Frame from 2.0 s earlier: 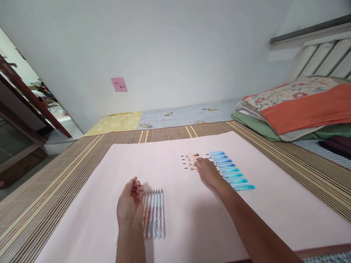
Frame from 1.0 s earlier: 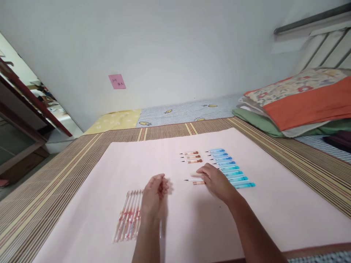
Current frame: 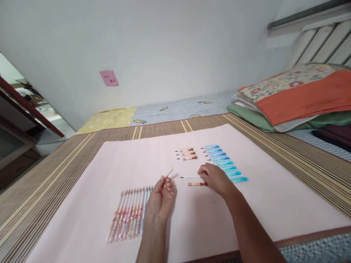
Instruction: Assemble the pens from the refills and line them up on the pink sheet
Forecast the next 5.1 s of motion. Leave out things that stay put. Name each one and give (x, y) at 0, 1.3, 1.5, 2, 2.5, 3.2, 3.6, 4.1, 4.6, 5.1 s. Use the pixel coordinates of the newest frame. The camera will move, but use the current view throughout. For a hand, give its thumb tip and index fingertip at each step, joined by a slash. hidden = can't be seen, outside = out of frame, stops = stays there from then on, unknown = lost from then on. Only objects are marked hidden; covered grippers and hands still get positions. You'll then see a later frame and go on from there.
white pen refill with black tip: (191, 178) (190, 163) (190, 163) (190, 165) (184, 168) (180, 170) (168, 166) (175, 166) (178, 168) (178, 171)
peach pen barrel with brown top: (197, 184) (197, 184) (197, 184) (197, 184) (197, 184) (197, 184) (197, 184) (205, 158) (200, 159) (197, 163)
left hand: (164, 178)/(165, 177) (165, 178)/(164, 178) (165, 177)/(164, 178) (164, 175)/(164, 177) (172, 179)/(168, 173) (170, 176)/(169, 176) (161, 177)/(161, 176) (163, 177)/(163, 177) (165, 177)/(164, 178) (166, 176)/(165, 180)
right hand: (205, 176)/(201, 180) (202, 156)/(202, 161) (203, 156)/(202, 161) (202, 157)/(202, 163) (196, 160)/(192, 162) (192, 160)/(189, 162) (201, 184)/(200, 183) (202, 159)/(203, 158) (202, 161)/(201, 158) (199, 165)/(198, 162)

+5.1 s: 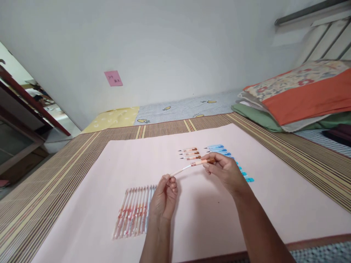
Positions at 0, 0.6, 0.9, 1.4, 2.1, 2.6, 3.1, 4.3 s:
peach pen grip section: (173, 175) (172, 177) (173, 179) (178, 181) (170, 182) (170, 181) (171, 175) (172, 174)
white pen refill with black tip: (182, 170) (180, 173) (183, 174) (183, 177) (181, 176) (180, 174) (174, 166) (181, 167)
peach pen barrel with brown top: (202, 162) (196, 165) (198, 163) (196, 165) (194, 168) (191, 166) (210, 156) (200, 159)
left hand: (170, 175)/(168, 179) (175, 176)/(172, 176) (179, 180)/(175, 177) (175, 173)/(174, 184) (179, 180)/(174, 179) (177, 178)/(174, 176) (170, 173)/(171, 177) (171, 173)/(170, 177)
right hand: (203, 164)/(202, 161) (197, 166)/(195, 166) (196, 161)/(197, 165) (193, 163)/(196, 167) (190, 165)/(194, 172) (185, 168)/(183, 169) (205, 159)/(204, 162) (203, 161)/(203, 157)

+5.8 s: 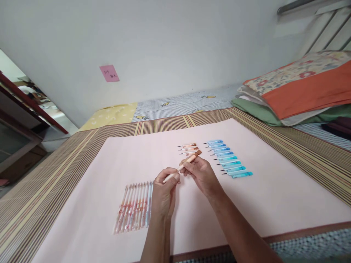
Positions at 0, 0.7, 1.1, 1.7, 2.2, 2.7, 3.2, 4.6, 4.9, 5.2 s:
peach pen grip section: (170, 177) (179, 174) (177, 176) (178, 174) (180, 170) (177, 173) (177, 174) (159, 170) stops
peach pen barrel with brown top: (192, 158) (195, 155) (194, 155) (196, 155) (196, 155) (194, 153) (195, 153) (183, 160) (183, 162) (186, 164)
left hand: (180, 175)/(176, 172) (179, 169)/(182, 169) (184, 173)/(179, 172) (183, 172)/(181, 172) (180, 171)/(180, 176) (181, 172)/(181, 177) (181, 171)/(181, 175) (163, 168)/(161, 171) (164, 169)/(162, 170) (165, 169)/(164, 170)
right hand: (184, 162)/(183, 164) (185, 158)/(188, 165) (186, 158)/(189, 165) (188, 158)/(190, 164) (189, 158)/(183, 161) (187, 158)/(182, 160) (189, 157)/(183, 158) (200, 149)/(182, 156) (193, 153)/(179, 159) (195, 155)/(183, 160)

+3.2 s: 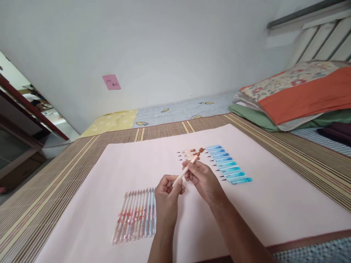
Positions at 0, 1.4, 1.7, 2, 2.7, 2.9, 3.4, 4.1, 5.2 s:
peach pen grip section: (177, 180) (159, 177) (160, 178) (161, 178) (159, 178) (158, 177) (164, 180) (158, 178) (166, 177)
peach pen barrel with brown top: (195, 159) (183, 166) (183, 169) (186, 170) (187, 170) (185, 169) (189, 168) (182, 166) (188, 166)
left hand: (181, 178)/(181, 182) (163, 175)/(161, 177) (164, 175)/(163, 177) (165, 175)/(164, 176) (165, 174)/(163, 176) (166, 174)/(163, 178) (172, 175)/(169, 178) (163, 174)/(161, 179) (173, 177)/(168, 173)
right hand: (188, 163)/(183, 165) (200, 155)/(182, 162) (192, 159)/(179, 165) (195, 161)/(183, 166) (198, 159)/(181, 164) (194, 165)/(181, 163) (181, 170)/(178, 169) (198, 157)/(182, 163) (188, 166)/(183, 165)

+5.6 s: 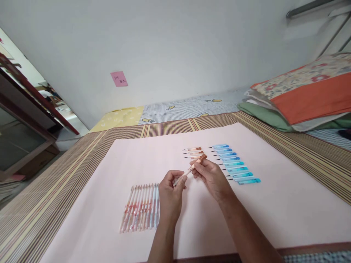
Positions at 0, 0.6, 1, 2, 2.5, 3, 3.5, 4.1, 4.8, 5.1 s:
peach pen grip section: (179, 180) (186, 180) (186, 188) (186, 186) (187, 181) (188, 181) (189, 183) (185, 180) (170, 179) (171, 179)
white pen refill with black tip: hidden hidden hidden hidden hidden hidden (193, 175) (187, 173) (169, 171) (170, 170)
peach pen barrel with brown top: (197, 163) (195, 164) (196, 165) (192, 164) (194, 166) (193, 167) (201, 162) (200, 163) (202, 172) (205, 172)
left hand: (186, 175)/(184, 176) (190, 176)/(189, 182) (185, 174)/(194, 186) (185, 174)/(194, 184) (189, 175)/(194, 185) (188, 175)/(195, 184) (191, 178)/(196, 181) (188, 175)/(190, 181) (176, 170)/(179, 175) (176, 170)/(179, 175)
right hand: (194, 163)/(190, 164) (189, 167)/(190, 173) (193, 169)/(186, 170) (189, 170)/(186, 173) (190, 172)/(188, 169) (193, 173)/(189, 164) (196, 166)/(197, 167) (200, 163)/(203, 163) (200, 172)/(201, 175) (206, 171)/(204, 173)

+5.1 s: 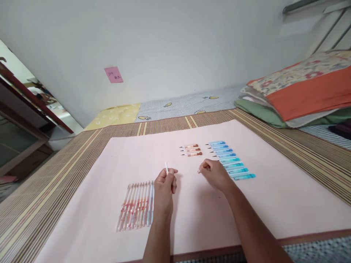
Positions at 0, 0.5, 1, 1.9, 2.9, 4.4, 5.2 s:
peach pen grip section: (168, 177) (169, 176) (173, 178) (173, 182) (173, 181) (185, 178) (188, 185)
white pen refill with black tip: (167, 168) (169, 167) (173, 169) (175, 172) (175, 170) (188, 172) hidden
peach pen barrel with brown top: (202, 169) (206, 165) (206, 166) (182, 176) (183, 173) (196, 159) (195, 168)
left hand: (173, 168)/(176, 173) (174, 168)/(179, 172) (182, 173)/(182, 174) (186, 175)/(185, 176) (186, 173)/(185, 171) (188, 175)/(194, 177) (195, 180)/(189, 163)
right hand: (202, 168)/(201, 170) (208, 166)/(208, 169) (204, 167)/(203, 171) (184, 176)/(180, 173) (188, 166)/(184, 169) (193, 159)/(192, 164) (192, 173)/(192, 177)

